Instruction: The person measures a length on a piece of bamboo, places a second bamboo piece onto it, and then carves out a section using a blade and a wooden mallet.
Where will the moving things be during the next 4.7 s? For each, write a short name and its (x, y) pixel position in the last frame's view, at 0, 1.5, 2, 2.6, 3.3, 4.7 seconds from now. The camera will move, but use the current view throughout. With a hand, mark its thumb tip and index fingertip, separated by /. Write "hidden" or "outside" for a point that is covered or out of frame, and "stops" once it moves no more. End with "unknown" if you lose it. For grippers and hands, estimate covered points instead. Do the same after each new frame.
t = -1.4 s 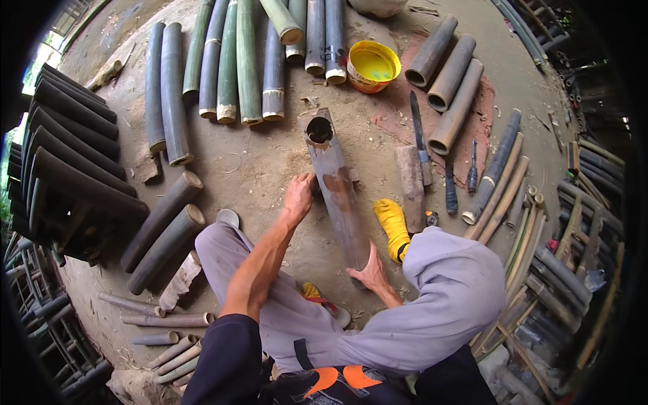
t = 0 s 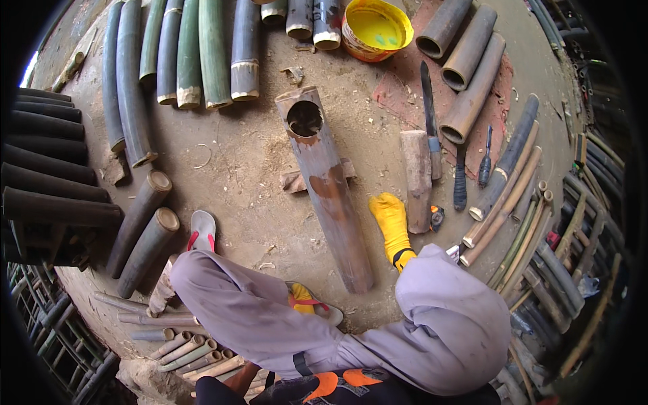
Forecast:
brown bamboo piece with a round hole: (328, 190) (328, 190) (328, 190) (328, 190) (327, 159) (347, 158)
tape measure: (436, 217) (436, 217) (436, 217) hidden hidden (434, 198)
left hand: (250, 310)/(251, 308) (294, 280)/(293, 278) (278, 278)/(278, 275) (244, 240)/(227, 223) (351, 172)/(320, 159) (452, 233)/(452, 188)
right hand: (370, 204)/(374, 204) (370, 212)/(375, 214) (372, 216)/(375, 215) (354, 170)/(353, 142) (362, 133)/(360, 112) (456, 195)/(434, 186)

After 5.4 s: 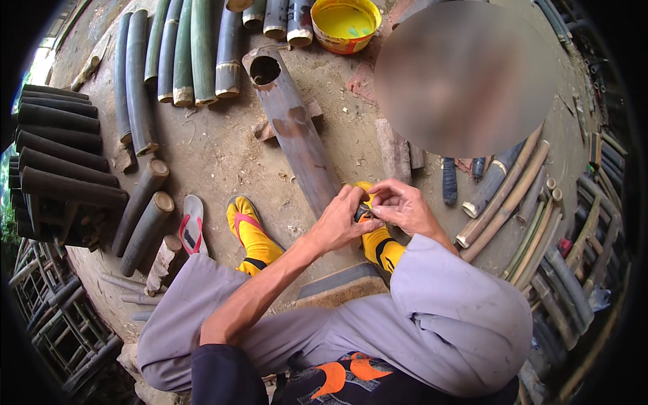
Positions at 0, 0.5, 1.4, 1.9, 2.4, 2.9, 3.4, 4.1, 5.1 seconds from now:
tape measure: (363, 211) (287, 197) (308, 179) (280, 124) (283, 127) (285, 127) (281, 122) (192, 239) (218, 222)
small curved knife with black handle: (449, 179) (450, 172) (452, 161) (352, 174) (330, 171) (330, 171) (441, 158) (439, 163) (439, 163)
left hand: (380, 227)/(366, 197) (298, 204)/(284, 195) (310, 190)/(314, 156) (284, 130)/(289, 92) (286, 127)/(283, 104) (285, 130)/(290, 96) (274, 135)/(277, 105) (205, 234)/(203, 237) (208, 131)/(203, 131)
right hand: (374, 211)/(372, 200) (428, 183)/(428, 174) (447, 171)/(459, 156) (352, 188)/(358, 177) (335, 190)/(339, 176) (337, 191)/(340, 177) (433, 163)/(440, 157) (400, 135)/(405, 113) (234, 29)/(236, 21)

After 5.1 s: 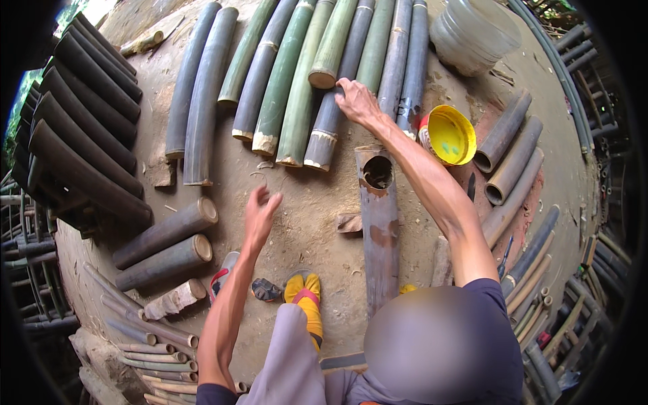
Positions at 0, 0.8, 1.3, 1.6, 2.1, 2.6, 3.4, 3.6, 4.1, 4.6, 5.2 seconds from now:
thick green bamboo piece: (282, 77) (274, 76) (321, 200) (381, 231) (516, 126) (365, 226) (309, 183) (295, 172) (273, 146) (259, 101) (259, 101)
pale green bamboo piece: (376, 46) (376, 46) (376, 46) (376, 46) (376, 46) (376, 46) (376, 46) (376, 46) (397, 57) (387, 62) (366, 69)
left hand: (280, 195)/(266, 187) (270, 144)/(253, 141) (337, 293)/(339, 288) (316, 278)/(307, 248) (489, 220)/(489, 128) (344, 125)/(326, 121) (314, 232)/(306, 224) (303, 236)/(292, 226) (281, 207)/(263, 191) (237, 107)/(219, 110) (232, 84)/(227, 87)
right hand: (339, 94)/(341, 85) (352, 147)/(346, 138) (320, 209)/(318, 202) (419, 265)/(401, 228) (428, 289)/(433, 227) (368, 322)/(376, 275) (388, 132)/(388, 120) (365, 92)/(355, 78) (412, 93)/(412, 80) (380, 102)/(386, 109) (396, 128)/(395, 118)

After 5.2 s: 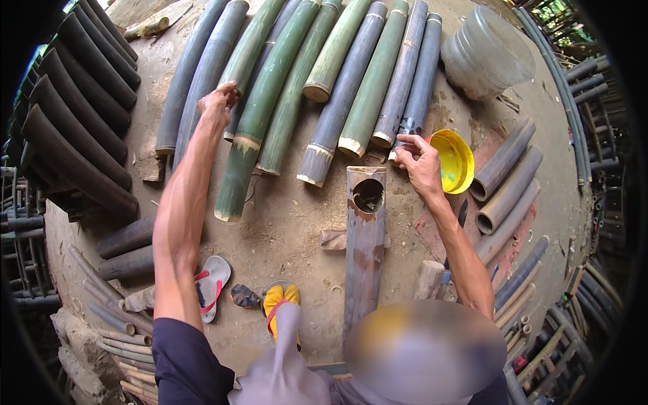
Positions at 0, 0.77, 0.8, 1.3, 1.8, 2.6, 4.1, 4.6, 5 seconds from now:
scratched green bamboo piece: (248, 49) (301, 240) (307, 241) (429, 283) (462, 369) outside outside outside outside
long machete blade: (462, 216) (462, 216) (462, 216) (462, 216) (462, 216) (451, 243) (408, 268) (417, 262) (411, 285)
left hand: (235, 83)/(230, 85) (257, 232)/(279, 219) (246, 214)/(275, 199) unknown
right hand: (398, 149)/(398, 138) (350, 327)/(350, 283) (355, 334)/(356, 289) (379, 316)/(389, 276) (440, 323)/(448, 314) (438, 268)/(445, 266) (370, 314)/(383, 302) (398, 309)/(411, 289) (443, 294)/(444, 281)

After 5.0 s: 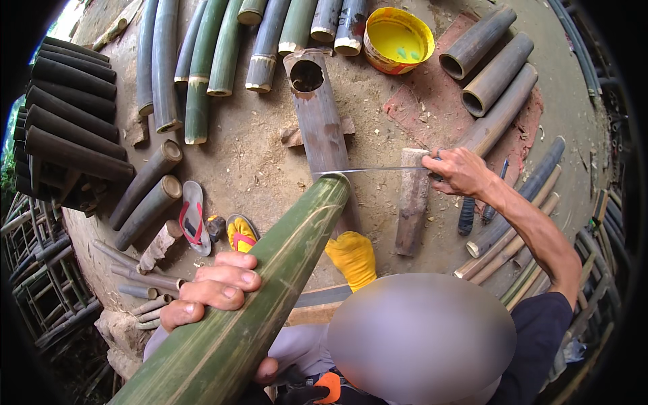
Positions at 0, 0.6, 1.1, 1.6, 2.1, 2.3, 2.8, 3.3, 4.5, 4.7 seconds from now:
scratched green bamboo piece: (253, 296) (245, 303) (216, 92) (359, 118) (456, 101) (456, 71) stops
long machete blade: (383, 169) (422, 213) (465, 205) (546, 203) (539, 210) (621, 234) (285, 127) (279, 178) (270, 177) (284, 175)
wooden mallet: (412, 200) (412, 200) (412, 200) (412, 200) (412, 200) (412, 200) (416, 193) (376, 184) (346, 153) (434, 41)
left hand: (283, 384)/(194, 307) (295, 382)/(191, 293) (301, 187)/(276, 164) (355, 239)/(343, 203) (449, 156)/(425, 114) (459, 213)/(451, 163) (283, 181)/(274, 175) (255, 186)/(237, 188) (255, 184)/(241, 185) (257, 184)/(243, 185)
right hand: (433, 183)/(428, 165) (440, 202)/(436, 192) (423, 234)/(436, 207) (434, 223)/(454, 207) (435, 223)/(462, 212) (430, 219)/(472, 201) (397, 215)/(427, 195) (373, 223)/(402, 163) (368, 186)/(350, 109) (357, 157)/(395, 59)

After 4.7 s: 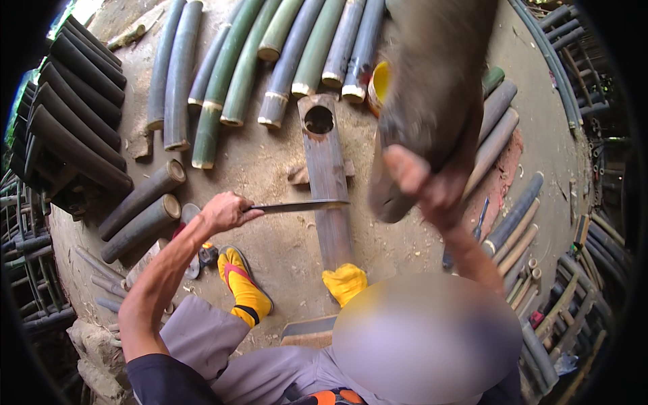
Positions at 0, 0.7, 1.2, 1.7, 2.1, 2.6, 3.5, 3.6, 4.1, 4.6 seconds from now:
long machete blade: (289, 208) (274, 212) (283, 142) (369, 98) (305, 222) (287, 251) (291, 241) (284, 239) (289, 236) (282, 230)
wooden mallet: (430, 101) (353, 209) (400, 248) (396, 244) (400, 245) (368, 250) (343, 329) (345, 250) (323, 343) (341, 236)
left hand: (255, 216)/(240, 216) (250, 229)/(238, 219) (228, 176)/(224, 159) (344, 100)/(341, 97) (255, 238)/(251, 228) (245, 259)/(243, 251) (239, 244)/(239, 238) (240, 243)/(240, 237) (239, 242)/(240, 235) (242, 235)/(244, 227)
right hand: (365, 192)/(401, 116) (368, 249)/(380, 194) (391, 276)/(417, 249) (389, 271)/(417, 246) (385, 280)/(413, 249) (366, 283)/(390, 249) (366, 280)/(336, 274) (370, 270)/(345, 241) (357, 298)/(334, 294) (364, 259)/(344, 227)

